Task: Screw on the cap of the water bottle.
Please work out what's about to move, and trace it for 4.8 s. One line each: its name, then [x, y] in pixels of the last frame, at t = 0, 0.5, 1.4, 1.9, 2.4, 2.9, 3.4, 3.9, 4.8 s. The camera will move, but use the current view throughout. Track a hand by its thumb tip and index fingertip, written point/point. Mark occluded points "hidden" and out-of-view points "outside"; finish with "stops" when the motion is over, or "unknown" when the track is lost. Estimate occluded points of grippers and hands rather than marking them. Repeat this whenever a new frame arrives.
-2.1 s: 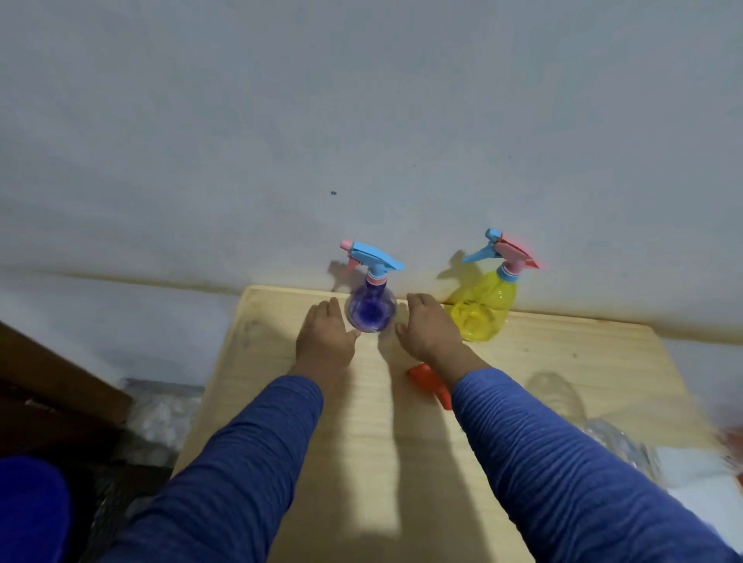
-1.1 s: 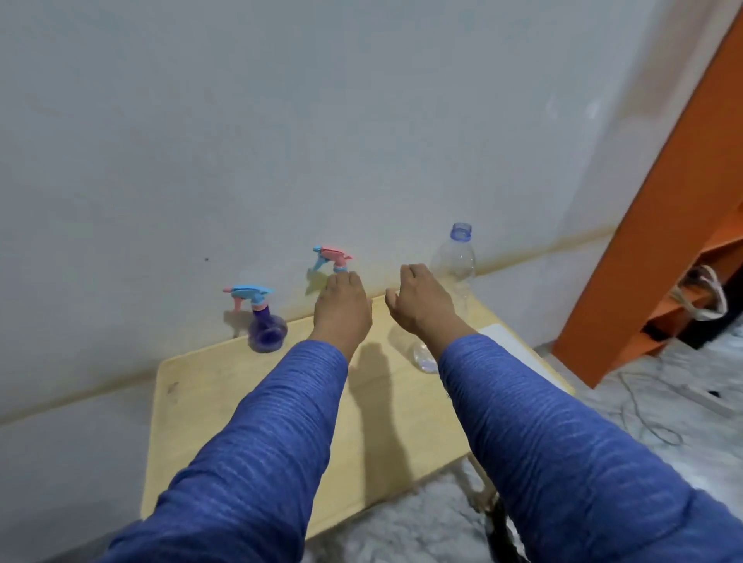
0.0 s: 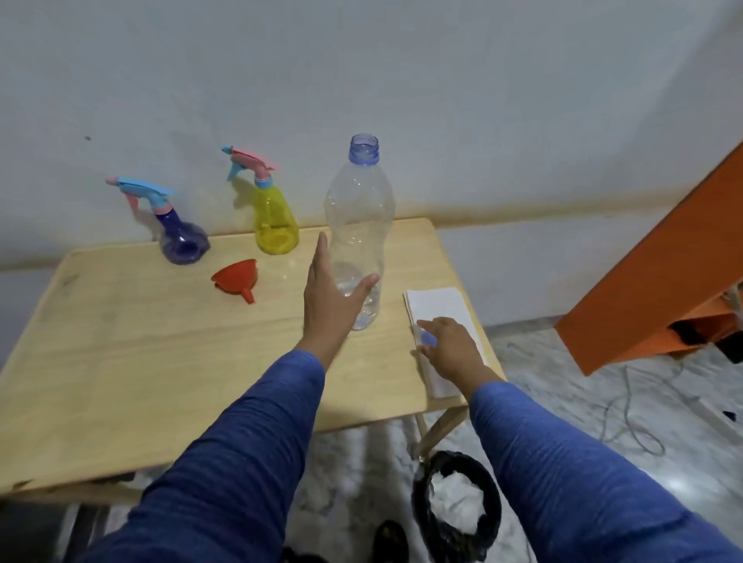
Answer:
clear plastic water bottle: [359, 232] [361, 230] [371, 227] [366, 229] [364, 235] [364, 228] [354, 228] [355, 222] [393, 151]
blue bottle cap: [428, 339] [420, 295] [371, 140] [366, 143] [369, 147] [371, 148] [370, 148] [369, 138] [407, 80]
red funnel: [237, 279] [237, 279] [237, 279] [237, 279] [237, 279] [237, 279] [251, 274] [266, 269] [342, 238]
left hand: [374, 273]/[320, 233] [367, 263]/[328, 230] [382, 222]/[334, 177] [374, 225]/[330, 178] [374, 226]/[330, 173] [363, 268]/[326, 203] [258, 269]/[265, 245] [254, 271]/[266, 238] [351, 240]/[332, 220]
right hand: [418, 345]/[418, 320] [416, 293]/[415, 284] [345, 149]/[359, 137] [347, 151]/[358, 140] [344, 160]/[354, 143] [336, 253]/[399, 195] [327, 247]/[391, 218] [329, 235]/[384, 218] [372, 169]/[405, 147]

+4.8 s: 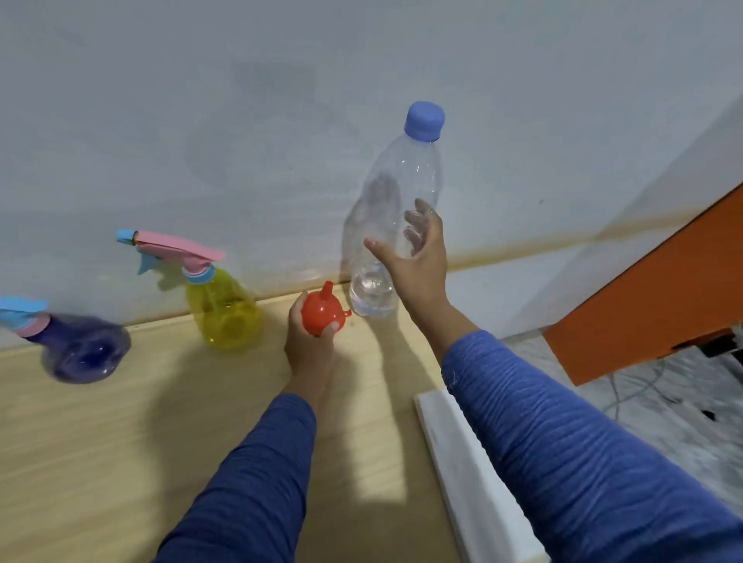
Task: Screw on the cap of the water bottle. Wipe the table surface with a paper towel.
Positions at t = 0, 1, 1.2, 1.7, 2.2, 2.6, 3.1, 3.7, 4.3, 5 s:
clear plastic water bottle: [396, 215] [381, 217] stops
blue bottle cap: [424, 121] [407, 114] [407, 114] [407, 114] [407, 114] [407, 114] [407, 114] [407, 114] [407, 114] hidden
white paper towel sheet: [476, 482] [476, 482] [476, 482] [476, 482] [476, 482] [476, 482] [482, 475] [466, 467] [314, 375] [321, 375]
left hand: [336, 322]/[308, 292] [321, 329]/[289, 308] [325, 320]/[300, 299] [404, 332]/[395, 292] [463, 505]/[485, 468] [459, 514]/[478, 486] [459, 508]/[477, 486] [426, 391]/[435, 392] [302, 394]/[299, 375] [316, 388]/[291, 351]
right hand: [367, 242]/[411, 203] [393, 317]/[403, 301] [393, 319]/[407, 300] [452, 350]/[475, 332] [485, 526]/[508, 495] [469, 549]/[489, 519] [486, 548]/[481, 537] [511, 448]/[505, 438] [384, 380]/[370, 376] [333, 385]/[346, 348]

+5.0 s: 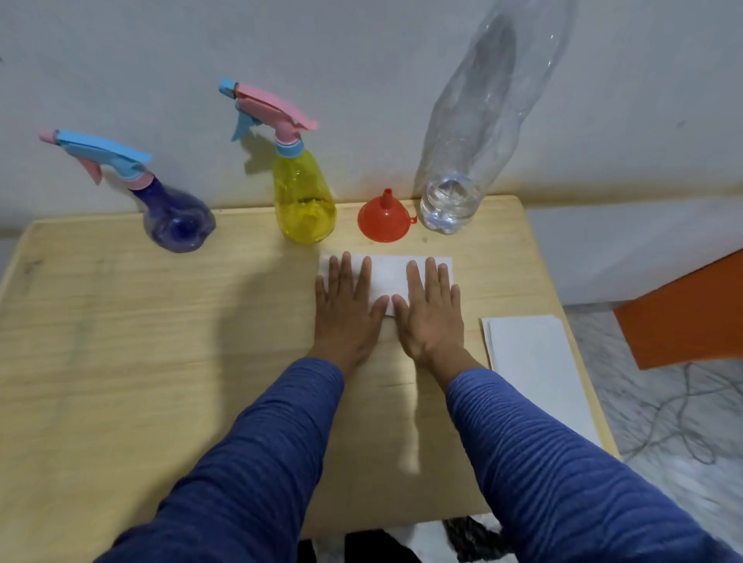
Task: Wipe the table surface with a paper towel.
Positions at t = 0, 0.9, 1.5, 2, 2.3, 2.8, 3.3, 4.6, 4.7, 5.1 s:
white paper towel sheet: [388, 282] [209, 274] [40, 319] [132, 329] [262, 320] [396, 323] [299, 359] [322, 420] [374, 418] [430, 435]
left hand: [381, 294]/[360, 255] [208, 297]/[199, 262] [59, 342]/[44, 306] [147, 350]/[134, 312] [266, 339]/[255, 302] [389, 341]/[386, 304] [293, 379]/[297, 342] [316, 443]/[312, 398] [364, 440]/[360, 394] [415, 468]/[411, 416]
right hand: [398, 294]/[416, 261] [219, 294]/[234, 260] [64, 341]/[80, 302] [153, 350]/[166, 310] [276, 341]/[285, 303] [398, 342]/[410, 307] [303, 381]/[323, 342] [336, 445]/[339, 399] [384, 443]/[388, 398] [431, 461]/[444, 416]

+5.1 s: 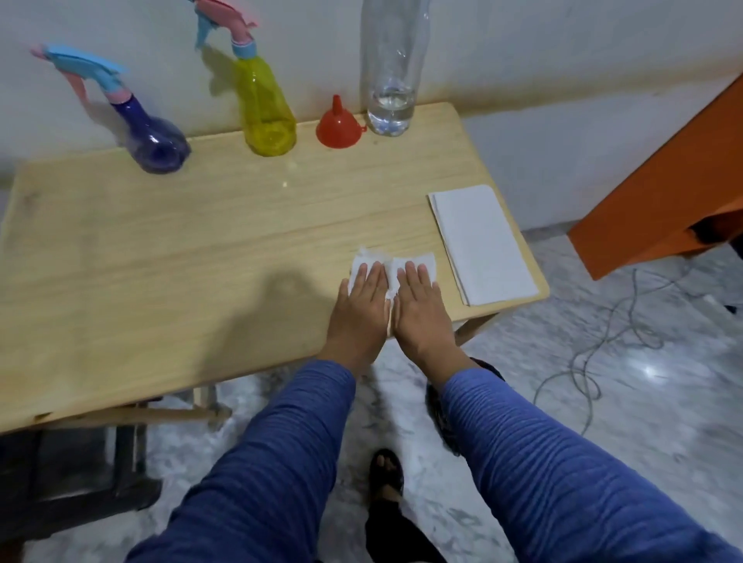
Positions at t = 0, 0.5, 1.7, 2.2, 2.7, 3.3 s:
white paper towel sheet: [392, 269] [246, 328] [287, 351] [542, 392] [542, 400] [515, 405]
left hand: [384, 297]/[378, 270] [236, 361]/[230, 323] [265, 347]/[271, 344] [516, 381]/[526, 379] [530, 389]/[532, 390] [511, 400]/[502, 385]
right hand: [398, 296]/[404, 265] [248, 357]/[259, 318] [321, 348]/[318, 346] [573, 402]/[567, 401] [559, 407]/[554, 406] [531, 410]/[533, 399]

